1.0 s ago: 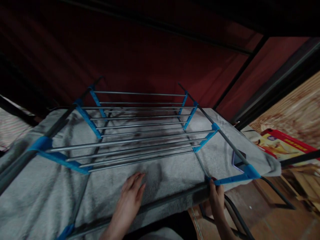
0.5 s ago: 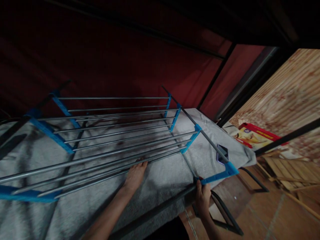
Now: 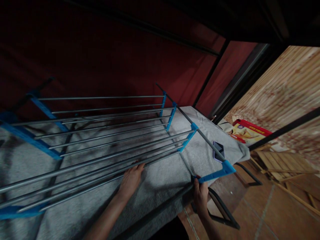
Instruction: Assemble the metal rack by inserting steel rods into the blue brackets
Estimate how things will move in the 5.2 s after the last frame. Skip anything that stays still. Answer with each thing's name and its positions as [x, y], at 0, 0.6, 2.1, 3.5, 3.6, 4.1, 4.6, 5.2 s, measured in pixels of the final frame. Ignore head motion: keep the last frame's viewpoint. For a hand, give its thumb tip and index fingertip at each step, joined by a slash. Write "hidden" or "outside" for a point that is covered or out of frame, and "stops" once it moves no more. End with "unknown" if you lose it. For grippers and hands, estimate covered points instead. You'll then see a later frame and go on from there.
right hand: [197, 180]/[196, 177] [196, 180]/[196, 177] [196, 180]/[195, 178] [196, 181]/[195, 178] [196, 181]/[195, 178] [196, 180]/[195, 178] [188, 181]/[187, 174] [179, 153]/[178, 152]

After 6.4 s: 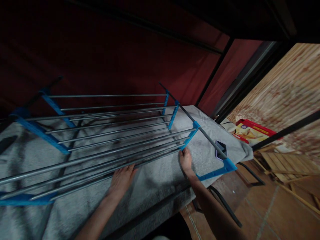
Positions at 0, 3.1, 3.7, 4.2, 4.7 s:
left hand: [135, 169]/[135, 165] [57, 196]/[51, 198] [60, 200]/[54, 197] [67, 220]/[55, 216] [84, 231]/[86, 216]
right hand: [181, 152]/[180, 151] [181, 154]/[180, 151] [182, 157]/[183, 150] [177, 158]/[175, 150] [183, 160]/[180, 159]

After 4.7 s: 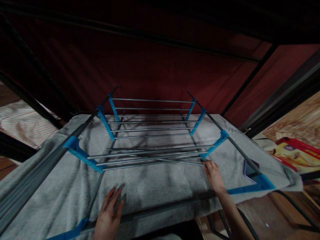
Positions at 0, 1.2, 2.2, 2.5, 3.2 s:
steel rod: [156, 157] [137, 191] [148, 192] stops
steel rod: [153, 150] [153, 150] [154, 149] [150, 144] [138, 129]
left hand: [120, 201]/[121, 191] [141, 192]/[149, 188] [124, 207]/[134, 191] [124, 195]/[134, 181] [132, 137]/[133, 127]
right hand: [204, 167]/[201, 165] [196, 181]/[191, 177] [145, 150]/[148, 151] unknown

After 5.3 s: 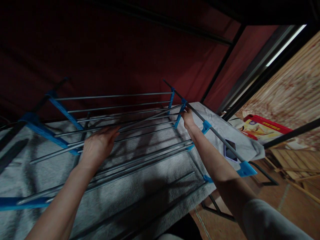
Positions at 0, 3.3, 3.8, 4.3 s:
steel rod: [120, 131] [130, 112] stops
left hand: [117, 132]/[119, 126] [60, 122]/[62, 120] unknown
right hand: [181, 113]/[181, 104] [139, 115]/[135, 112] [105, 121]/[99, 118] [97, 122]/[95, 121]

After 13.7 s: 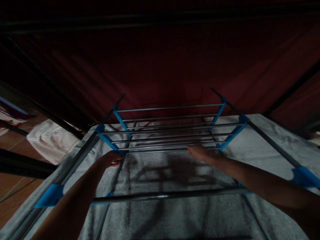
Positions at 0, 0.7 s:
right hand: [187, 153]/[187, 153] [179, 154]/[179, 157]

